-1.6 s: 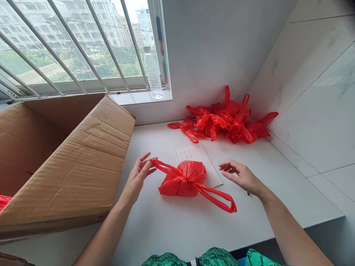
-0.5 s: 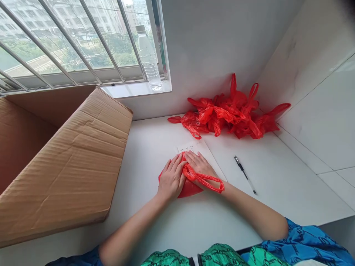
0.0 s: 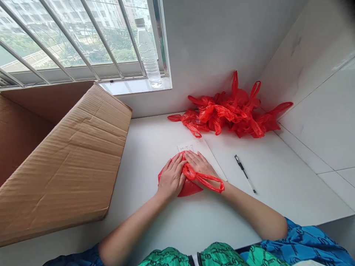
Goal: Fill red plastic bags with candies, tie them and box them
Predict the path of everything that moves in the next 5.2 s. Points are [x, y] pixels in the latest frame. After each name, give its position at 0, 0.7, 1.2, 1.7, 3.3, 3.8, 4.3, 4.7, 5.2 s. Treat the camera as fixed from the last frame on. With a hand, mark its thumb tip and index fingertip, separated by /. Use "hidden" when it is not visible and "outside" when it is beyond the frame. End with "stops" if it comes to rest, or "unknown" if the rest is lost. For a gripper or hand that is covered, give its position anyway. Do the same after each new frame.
red plastic bag: [187, 182] [188, 182] [187, 182] [184, 178] [22, 217] hidden hidden hidden hidden
red plastic bag: [191, 121] [191, 121] [191, 121] [191, 121] [191, 121] [191, 121] [187, 121] [184, 135] [184, 171]
left hand: [183, 172]/[188, 162] [183, 172]/[188, 162] [184, 172]/[188, 163] [168, 163]/[174, 163] outside unknown
right hand: [190, 168]/[184, 155] [189, 169]/[184, 157] [189, 170]/[184, 157] [192, 167]/[185, 165] unknown

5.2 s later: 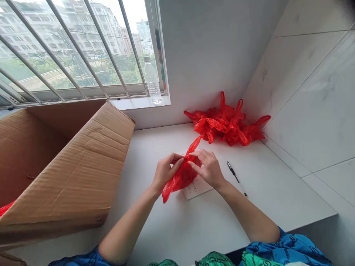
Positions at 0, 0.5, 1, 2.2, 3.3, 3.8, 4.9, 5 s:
red plastic bag: [181, 176] [181, 170] [189, 167] [185, 173] [195, 175] [195, 174] [193, 173] [192, 174]
left hand: [182, 160]/[184, 162] [166, 162]/[168, 158] [169, 159]/[170, 157] [168, 178]/[166, 190] [194, 186]/[189, 161] [188, 177]/[183, 164] [178, 171]/[175, 158] [177, 168]/[176, 157]
right hand: [192, 160]/[190, 157] [205, 160]/[204, 159] [204, 155]/[204, 158] [196, 163]/[202, 165] [197, 169]/[193, 167] [206, 172]/[199, 155] [205, 161]/[201, 155] [205, 161]/[200, 155]

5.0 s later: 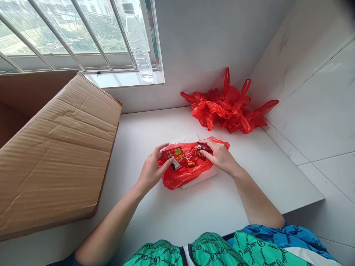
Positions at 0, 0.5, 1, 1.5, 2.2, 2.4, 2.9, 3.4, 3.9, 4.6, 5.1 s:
red plastic bag: [187, 166] [189, 164] [189, 164] [189, 164] [189, 164] [189, 164] [189, 164] [186, 168] [188, 174] [184, 169] [184, 173]
dark red patterned candy packet: [202, 151] [191, 157] [189, 161] [181, 155] [185, 156] [187, 158] [192, 154] [192, 159] [196, 163] stops
small red and white wrapped candy: hidden hidden hidden hidden hidden hidden hidden hidden [188, 180] [189, 164] [184, 164]
left hand: [172, 159]/[170, 146] [186, 159]/[185, 158] [190, 164]/[182, 165] [183, 158]/[185, 157] [181, 156]/[182, 160] [181, 158]/[181, 156] [177, 164]/[180, 159] [181, 192]/[181, 190] [182, 193]/[174, 195] [169, 171]/[171, 168] [179, 162]/[170, 174]
right hand: [202, 151]/[198, 144] [194, 152]/[189, 148] [195, 150]/[194, 147] [189, 160]/[188, 160] [188, 161]/[187, 157] [188, 165]/[186, 159] [197, 152]/[197, 153] [191, 165]/[187, 163] [193, 183]/[204, 185] [191, 171]/[191, 165] [183, 173]/[183, 163]

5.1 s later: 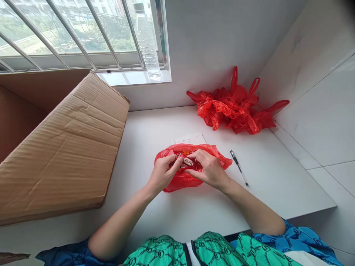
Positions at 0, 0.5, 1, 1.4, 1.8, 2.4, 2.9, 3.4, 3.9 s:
red plastic bag: [187, 168] [187, 168] [187, 168] [187, 168] [187, 168] [188, 168] [184, 163] stops
left hand: [183, 158]/[174, 170] [183, 158]/[180, 163] [178, 156]/[181, 164] [181, 160]/[179, 164] [173, 158]/[174, 161] [166, 184]/[169, 175] [125, 124]/[124, 115] [159, 117]/[154, 105] [184, 134]/[184, 117]
right hand: [187, 170]/[187, 160] [189, 164]/[182, 165] [191, 162]/[182, 163] [191, 161]/[182, 163] [192, 162]/[185, 161] [218, 165]/[220, 151] [242, 114]/[242, 121] [189, 147]/[194, 102] [190, 124]/[181, 121]

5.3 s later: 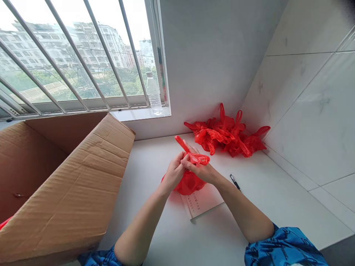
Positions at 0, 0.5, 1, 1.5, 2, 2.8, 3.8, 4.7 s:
red plastic bag: [187, 180] [187, 178] [187, 178] [183, 179] [184, 181] [188, 185] stops
left hand: [191, 155]/[191, 160] [190, 158]/[188, 154] [186, 157]/[190, 153] [172, 155]/[169, 149] [163, 173]/[161, 170] [186, 179]/[184, 168] [186, 181]/[184, 169] [186, 180]/[186, 170]

